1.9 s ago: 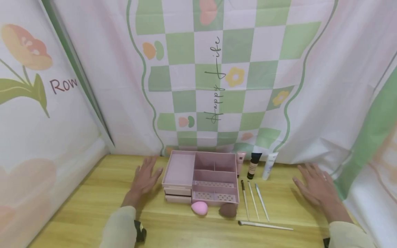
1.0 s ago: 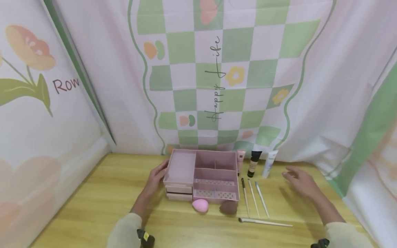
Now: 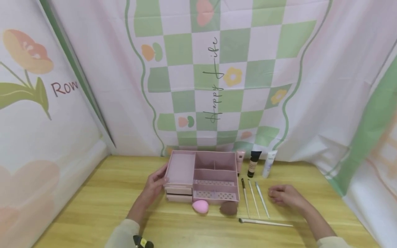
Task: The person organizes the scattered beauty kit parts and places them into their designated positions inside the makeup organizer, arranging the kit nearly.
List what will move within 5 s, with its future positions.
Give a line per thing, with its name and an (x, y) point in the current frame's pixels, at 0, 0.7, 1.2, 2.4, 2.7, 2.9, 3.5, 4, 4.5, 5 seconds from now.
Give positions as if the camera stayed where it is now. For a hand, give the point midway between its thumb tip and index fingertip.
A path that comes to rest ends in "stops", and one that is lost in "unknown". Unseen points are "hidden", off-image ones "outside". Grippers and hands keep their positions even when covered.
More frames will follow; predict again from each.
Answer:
light blue makeup pencil: (262, 199) (262, 199) (263, 200) (264, 199) (262, 199) (262, 199) (259, 194) (253, 188) (247, 182) (235, 179)
right hand: (279, 191) (272, 204) (273, 206) (273, 203) (271, 202) (270, 200) (267, 198) (261, 192) (255, 186) (243, 183)

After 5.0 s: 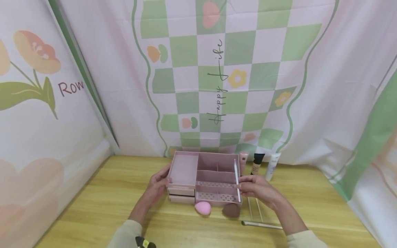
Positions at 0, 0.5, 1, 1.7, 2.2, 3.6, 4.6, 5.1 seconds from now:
light blue makeup pencil: (238, 180) (231, 177) (225, 176) (216, 172) (211, 169) (196, 165) (185, 165) (185, 167)
right hand: (246, 185) (239, 183) (233, 181) (225, 175) (219, 173) (204, 167) (192, 168) (192, 170)

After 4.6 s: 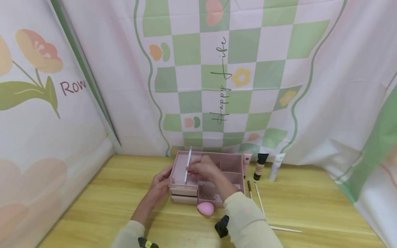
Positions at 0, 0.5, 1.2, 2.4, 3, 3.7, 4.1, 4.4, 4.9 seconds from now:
light blue makeup pencil: (188, 165) (187, 167) (187, 169) (187, 169) (177, 170) stops
right hand: (195, 168) (195, 170) (194, 172) (194, 173) (195, 172) (197, 169) (204, 172) (212, 170) (230, 169)

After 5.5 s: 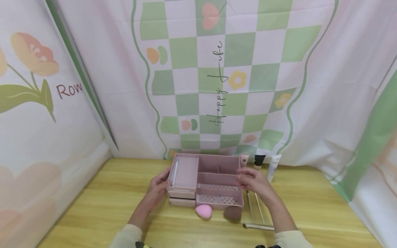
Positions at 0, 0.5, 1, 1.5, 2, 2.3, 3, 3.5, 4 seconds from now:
right hand: (246, 175) (261, 185) (269, 193) (269, 201) (267, 205) stops

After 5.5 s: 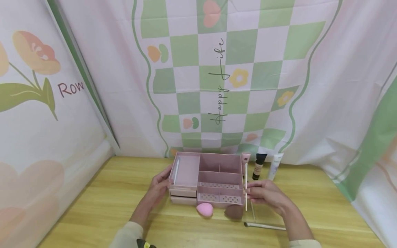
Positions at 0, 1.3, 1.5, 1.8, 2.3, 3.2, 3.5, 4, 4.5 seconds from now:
thin white makeup brush: (246, 186) (222, 175) (220, 173) (214, 171) (207, 166) (190, 166) (188, 167) (187, 169) (181, 171)
right hand: (253, 191) (230, 177) (227, 175) (223, 172) (215, 168) (198, 168) (196, 169) stops

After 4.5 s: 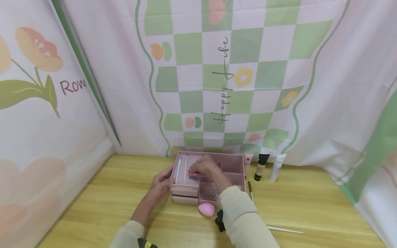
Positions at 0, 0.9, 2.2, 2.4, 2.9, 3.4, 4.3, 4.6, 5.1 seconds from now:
right hand: (198, 171) (199, 168) (227, 163) (235, 163) (251, 167) (261, 179) (265, 197) (264, 199) (263, 202)

